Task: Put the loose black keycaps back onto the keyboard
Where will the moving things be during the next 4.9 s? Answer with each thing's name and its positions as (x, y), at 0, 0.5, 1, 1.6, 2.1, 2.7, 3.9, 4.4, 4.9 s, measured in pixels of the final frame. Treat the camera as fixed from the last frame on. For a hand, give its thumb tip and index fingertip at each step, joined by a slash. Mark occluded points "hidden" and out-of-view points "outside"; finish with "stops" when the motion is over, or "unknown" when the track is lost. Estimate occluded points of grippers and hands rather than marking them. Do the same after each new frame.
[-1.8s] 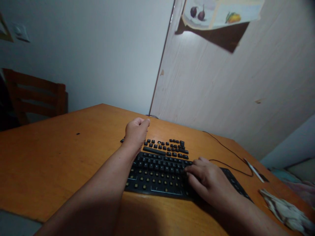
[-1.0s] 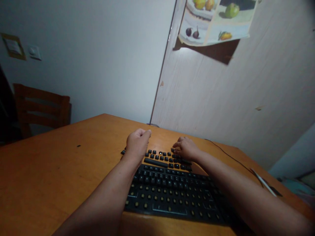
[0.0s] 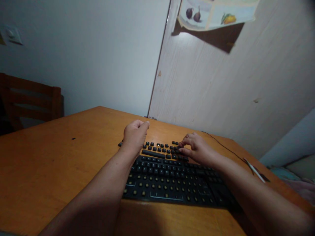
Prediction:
small black keycap: (180, 147) (189, 172) (188, 172) (187, 172) (188, 173) stops
small black keycap: (173, 142) (173, 142) (173, 142) (173, 142) (173, 142) (173, 142) (174, 142) (177, 143) (196, 170)
right hand: (180, 149)/(180, 149) (193, 176)/(189, 176) (191, 178)/(191, 182) (192, 180)/(190, 184) (195, 183)/(188, 179) (195, 180)/(188, 178) (175, 143)/(174, 141) (179, 144)/(178, 144) (199, 172)/(197, 174)

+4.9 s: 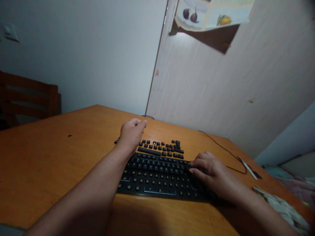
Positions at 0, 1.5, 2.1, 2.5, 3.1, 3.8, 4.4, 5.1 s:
small black keycap: (173, 142) (173, 142) (173, 142) (173, 142) (172, 141) (182, 151) (192, 172) (191, 172)
right hand: (192, 169)/(190, 170) (197, 179)/(190, 177) (196, 179)/(189, 180) (195, 154)/(191, 154) (173, 142)/(174, 141) (185, 151)/(183, 151) (195, 176)/(193, 178) (194, 176)/(193, 178)

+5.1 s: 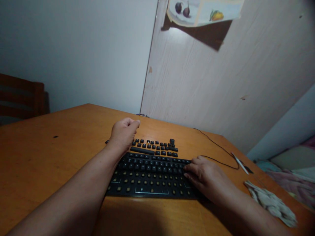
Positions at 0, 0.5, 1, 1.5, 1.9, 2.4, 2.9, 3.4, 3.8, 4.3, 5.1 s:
large black Enter keycap: (172, 142) (172, 142) (172, 142) (172, 142) (172, 142) (172, 142) (170, 141) (171, 141) (186, 150) (191, 170) (192, 171)
right hand: (188, 174)/(187, 177) (192, 180)/(185, 173) (195, 178)/(186, 172) (194, 179)/(187, 177) (197, 165)/(190, 162) (176, 140)/(176, 142) (169, 140)/(171, 139) (170, 139)/(173, 139) (188, 152)/(186, 152) (193, 173)/(192, 172) (195, 173)/(195, 177)

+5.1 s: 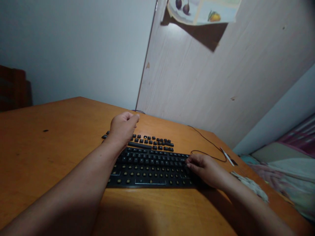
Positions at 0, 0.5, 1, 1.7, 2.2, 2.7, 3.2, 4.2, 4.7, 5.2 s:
right hand: (189, 166)/(189, 169) (189, 164)/(188, 168) (192, 167)/(186, 166) (191, 174)/(186, 166) stops

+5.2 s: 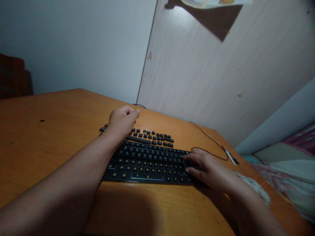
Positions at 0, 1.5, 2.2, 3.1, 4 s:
large black Enter keycap: (186, 162) (187, 163) (186, 163) (189, 160) (197, 150)
left hand: (140, 112)/(136, 119) (140, 112)/(136, 119) (155, 114)/(149, 120) (179, 146)/(179, 148) (194, 151)/(194, 148)
right hand: (188, 170)/(184, 165) (190, 171)/(185, 165) (189, 170)/(185, 164) (189, 166)/(187, 161) (203, 151)/(196, 151)

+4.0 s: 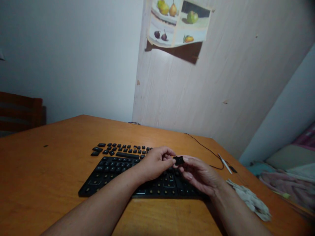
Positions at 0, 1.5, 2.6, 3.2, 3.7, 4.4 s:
large black Enter keycap: (179, 161) (173, 174) (172, 175) (174, 173) stops
left hand: (176, 162)/(177, 159) (165, 158)/(167, 160) (170, 179)/(170, 174) (169, 174)/(170, 172) (168, 172)/(170, 172) (172, 176)/(173, 169)
right hand: (183, 160)/(178, 161) (177, 183)/(172, 176) (176, 183)/(174, 175) (177, 180)/(177, 175) (180, 177)/(177, 174) (176, 170)/(180, 169)

